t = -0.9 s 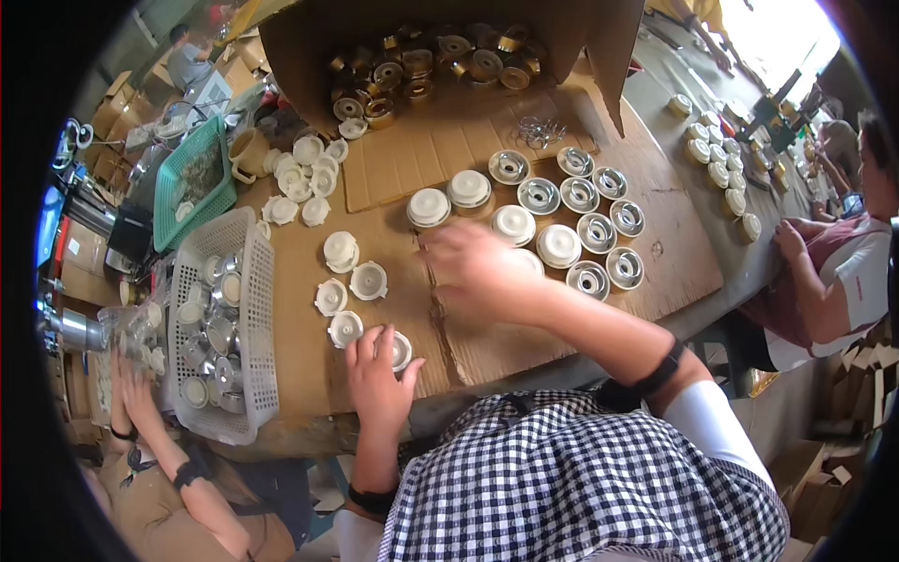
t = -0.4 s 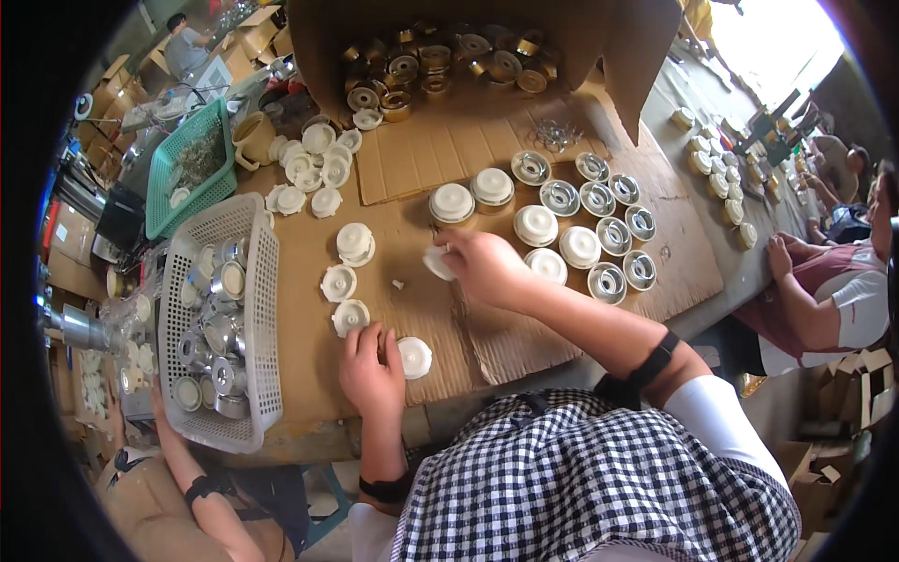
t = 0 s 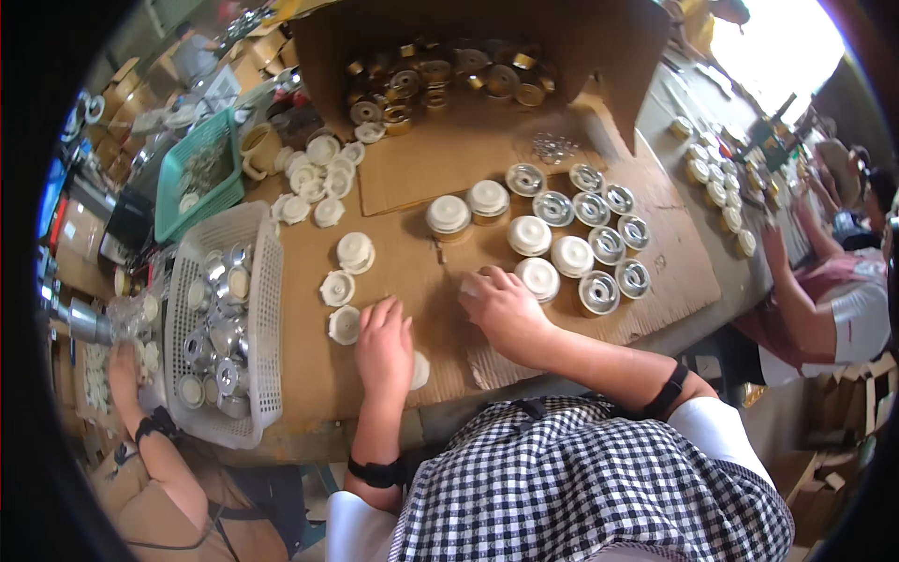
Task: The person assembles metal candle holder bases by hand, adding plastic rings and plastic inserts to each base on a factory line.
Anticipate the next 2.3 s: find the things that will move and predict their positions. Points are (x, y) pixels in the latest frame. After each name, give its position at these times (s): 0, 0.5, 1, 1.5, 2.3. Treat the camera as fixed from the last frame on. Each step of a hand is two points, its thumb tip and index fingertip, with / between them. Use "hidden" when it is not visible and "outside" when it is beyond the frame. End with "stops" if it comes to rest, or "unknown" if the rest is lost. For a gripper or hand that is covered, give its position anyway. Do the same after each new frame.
white plastic insert: (472, 288) (483, 329) (634, 278) (623, 278) (637, 275)
white plastic insert: (414, 370) (422, 372) (552, 317) (605, 288) (607, 286)
white plastic insert: (354, 250) (354, 250) (354, 250) (354, 250) (407, 270)
left hand: (409, 324)/(398, 303) (423, 394)/(413, 358) (534, 343)/(541, 306) (589, 314)/(597, 287) (406, 296)/(391, 253)
right hand: (483, 316)/(468, 290) (493, 352)/(469, 328) (623, 297)/(633, 264) (610, 299)/(620, 271) (545, 304)/(544, 275)

